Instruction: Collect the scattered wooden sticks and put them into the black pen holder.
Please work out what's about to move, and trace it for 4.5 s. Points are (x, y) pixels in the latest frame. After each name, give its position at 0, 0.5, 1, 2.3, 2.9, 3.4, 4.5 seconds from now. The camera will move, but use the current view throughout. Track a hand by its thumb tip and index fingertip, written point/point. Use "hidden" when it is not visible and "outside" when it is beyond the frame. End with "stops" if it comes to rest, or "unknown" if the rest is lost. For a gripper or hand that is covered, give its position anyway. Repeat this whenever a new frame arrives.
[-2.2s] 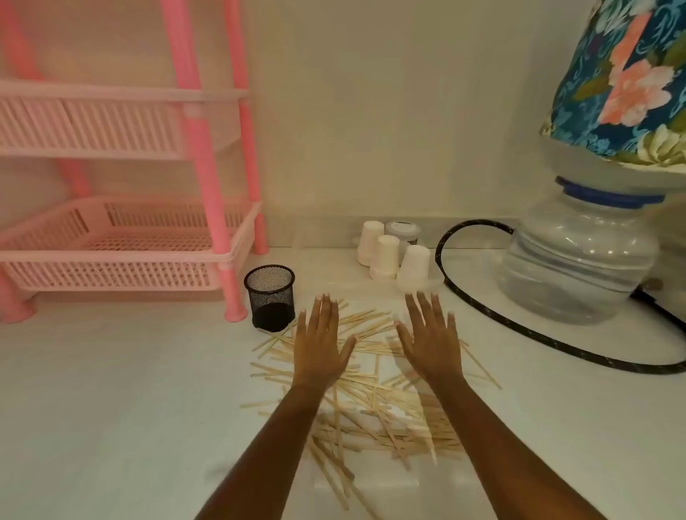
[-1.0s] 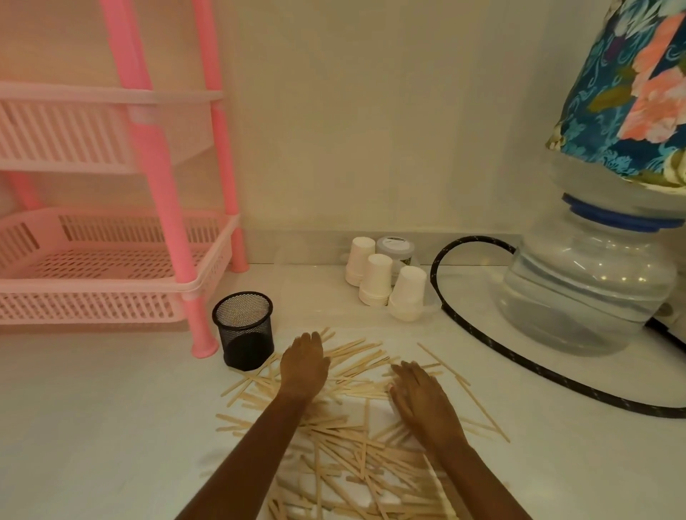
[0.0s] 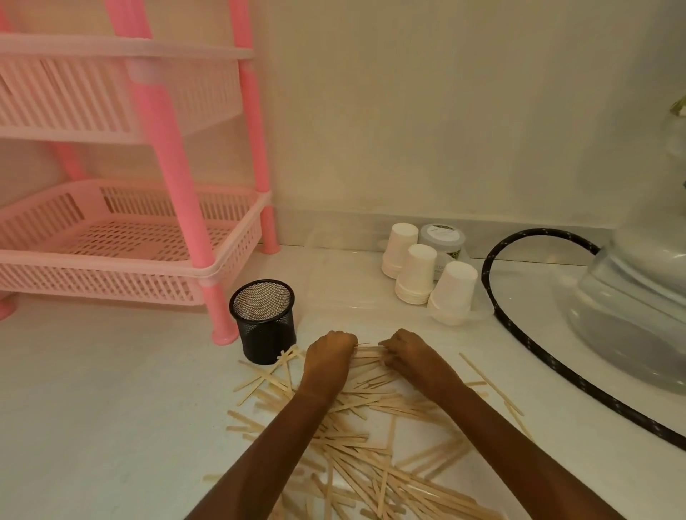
bunch of wooden sticks: (364, 351) (346, 297) (338, 302) hidden (263, 307) hidden hidden
bunch of wooden sticks: hidden hidden hidden (362, 372) (361, 349) (291, 248) hidden
left hand: (346, 341)/(352, 346) (338, 295)/(348, 297) (338, 300)/(348, 295) (262, 291)/(280, 269) (243, 364)/(260, 355) (259, 366)/(265, 356) (330, 405)/(327, 354)
right hand: (381, 354)/(376, 338) (392, 328)/(391, 305) (353, 283)/(344, 290) (372, 364)/(358, 361) (366, 349)/(361, 349) (290, 255)/(285, 248) (377, 399)/(371, 362)

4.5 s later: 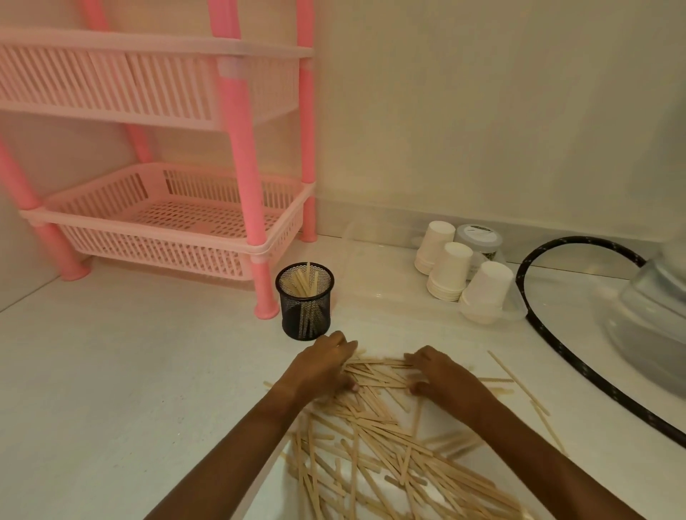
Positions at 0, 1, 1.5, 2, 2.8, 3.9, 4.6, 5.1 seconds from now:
bunch of wooden sticks: (359, 369) (366, 345) (336, 291) (327, 311) (292, 246) hidden hidden hidden
bunch of wooden sticks: (401, 371) (407, 344) (429, 289) (353, 318) (326, 229) hidden hidden hidden
left hand: (359, 383)/(359, 337) (353, 350)/(364, 335) (322, 304)/(337, 303) (335, 307)/(346, 297) (292, 244)/(301, 239) (345, 348)/(361, 324) (344, 369)/(354, 361) (341, 365)/(348, 358)
right hand: (405, 383)/(400, 349) (431, 351)/(405, 332) (438, 305)/(428, 296) (360, 325)/(345, 322) (325, 240)/(316, 234) (370, 326)/(362, 314) (385, 386)/(373, 363) (394, 387)/(389, 374)

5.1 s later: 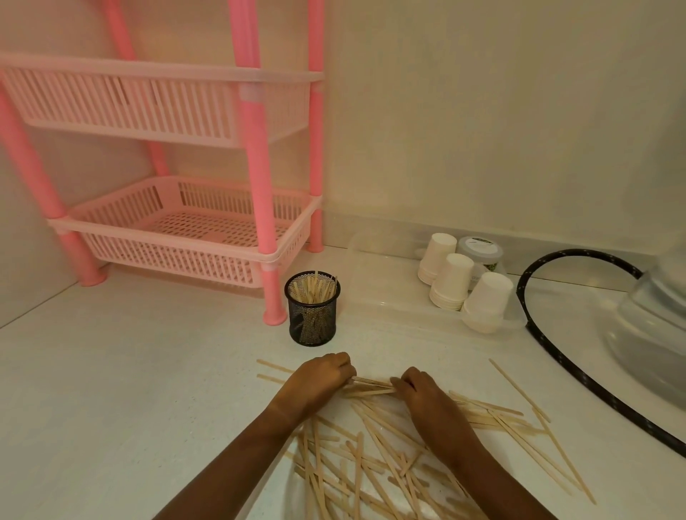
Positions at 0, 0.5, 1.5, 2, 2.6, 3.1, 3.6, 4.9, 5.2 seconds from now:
bunch of wooden sticks: (357, 382) (338, 325) hidden hidden hidden hidden hidden hidden hidden
bunch of wooden sticks: (390, 388) (418, 335) hidden hidden hidden hidden hidden hidden hidden
bunch of wooden sticks: hidden hidden hidden (369, 390) (364, 392) (372, 393) (372, 396) (376, 267) (347, 236)
few wooden sticks: hidden hidden hidden hidden (318, 381) (316, 380) (323, 386) (344, 380) (343, 376)
left hand: (346, 370)/(353, 364) (325, 326)/(332, 325) (297, 278)/(295, 262) (330, 372)/(333, 350) (321, 400)/(323, 368) (303, 392)/(312, 366) (307, 375)/(310, 370) (305, 369)/(311, 368) (313, 367)/(314, 367)
right hand: (397, 392)/(392, 380) (432, 339)/(413, 330) (331, 277)/(337, 255) (372, 367)/(380, 343) (373, 388)/(365, 381) (376, 391)/(373, 380) (392, 389)/(384, 386) (375, 270)/(370, 262) (346, 247)/(344, 238)

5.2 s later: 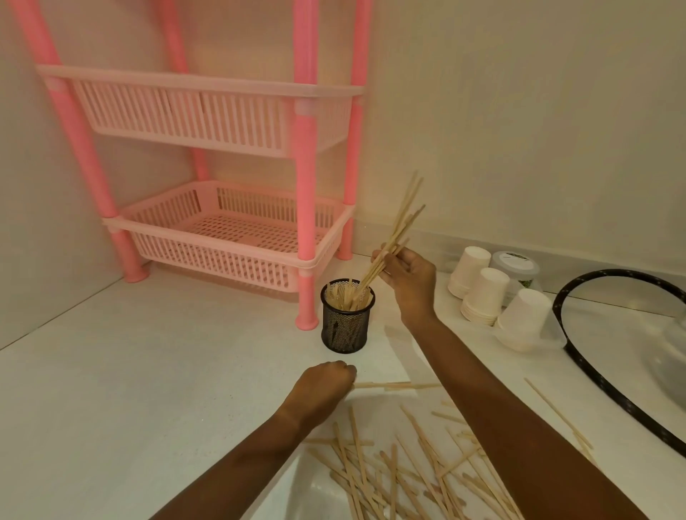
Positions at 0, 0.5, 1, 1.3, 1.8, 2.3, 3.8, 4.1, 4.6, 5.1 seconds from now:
bunch of wooden sticks: (387, 247) (362, 281) (360, 297) hidden hidden hidden hidden hidden hidden hidden
few wooden sticks: (375, 385) (369, 386) (368, 385) (368, 381) (374, 324) (371, 234) hidden hidden hidden hidden
bunch of wooden sticks: hidden hidden hidden hidden hidden hidden hidden (457, 422) (444, 413) (432, 403)
bunch of wooden sticks: hidden hidden hidden hidden hidden hidden hidden (496, 434) (483, 436) (477, 432)
left hand: (346, 374)/(346, 374) (348, 379)/(347, 378) (352, 377)/(347, 379) (351, 372)/(350, 373) (355, 343)/(360, 345) (361, 255)/(369, 249) (481, 464)/(465, 387) (471, 445)/(460, 379) (433, 400)/(432, 397) (393, 446)/(405, 430)
right hand: (387, 257)/(383, 249) (358, 295)/(357, 293) (362, 294)/(381, 269) (362, 281)/(361, 265) (441, 246)/(420, 240) (366, 235)/(361, 218) (499, 419)/(499, 393) (502, 444)/(503, 410) (510, 439)/(488, 424) (506, 434)/(483, 422)

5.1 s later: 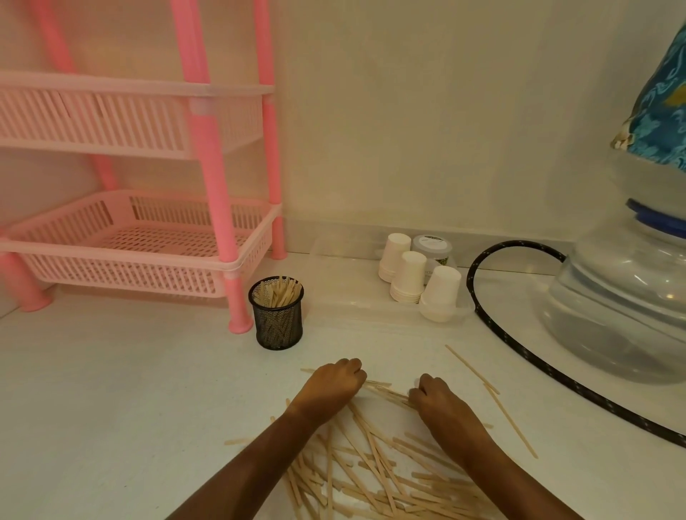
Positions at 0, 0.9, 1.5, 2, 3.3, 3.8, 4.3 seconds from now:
bunch of wooden sticks: (364, 382) (299, 271) (270, 263) (268, 284) hidden hidden hidden
bunch of wooden sticks: (405, 399) (385, 313) (300, 264) (288, 273) hidden hidden hidden
left hand: (332, 429)/(341, 411) (291, 284)/(302, 282) (268, 269)/(277, 268) (264, 286)/(273, 283) (308, 345)/(322, 323) (401, 408)/(389, 373) (433, 431)/(434, 397)
right hand: (428, 395)/(410, 389) (382, 315)/(370, 308) (296, 269)/(291, 266) (290, 274)/(286, 255) (352, 324)/(339, 311) (461, 367)/(456, 357) (482, 400)/(470, 391)

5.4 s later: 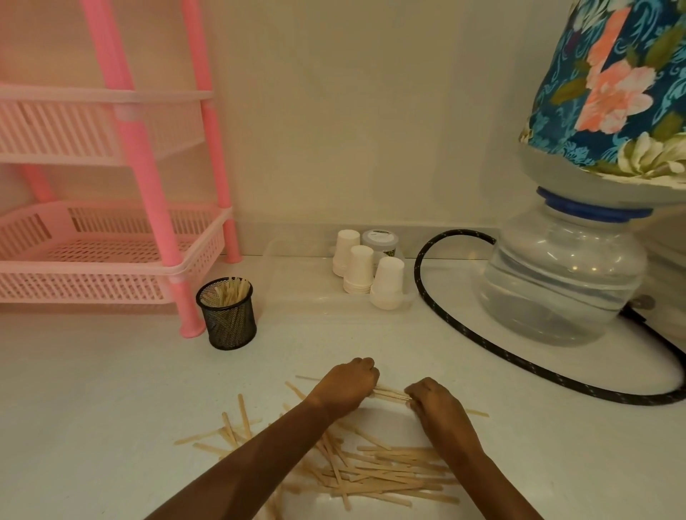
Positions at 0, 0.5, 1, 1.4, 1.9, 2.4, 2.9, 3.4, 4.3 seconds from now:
bunch of wooden sticks: (386, 393) (381, 382) (319, 310) (299, 304) (295, 302) (287, 301) (254, 296) (196, 237) (207, 282)
bunch of wooden sticks: hidden hidden hidden (308, 400) (306, 397) (310, 390) (315, 348) (269, 257) (228, 285)
left hand: (364, 378)/(368, 375) (351, 366)/(363, 363) (302, 316)/(306, 322) (289, 314)/(293, 318) (286, 314)/(291, 314) (281, 313)/(288, 310) (251, 294)/(259, 286) (201, 242)/(206, 234) (204, 292)/(212, 286)
right hand: (408, 391)/(399, 380) (413, 395)/(410, 372) (349, 393)/(368, 368) (305, 401)/(306, 384) (316, 427)/(316, 411) (320, 445)/(314, 421) (310, 330)/(297, 333) (276, 236)/(270, 231) (229, 287)/(228, 283)

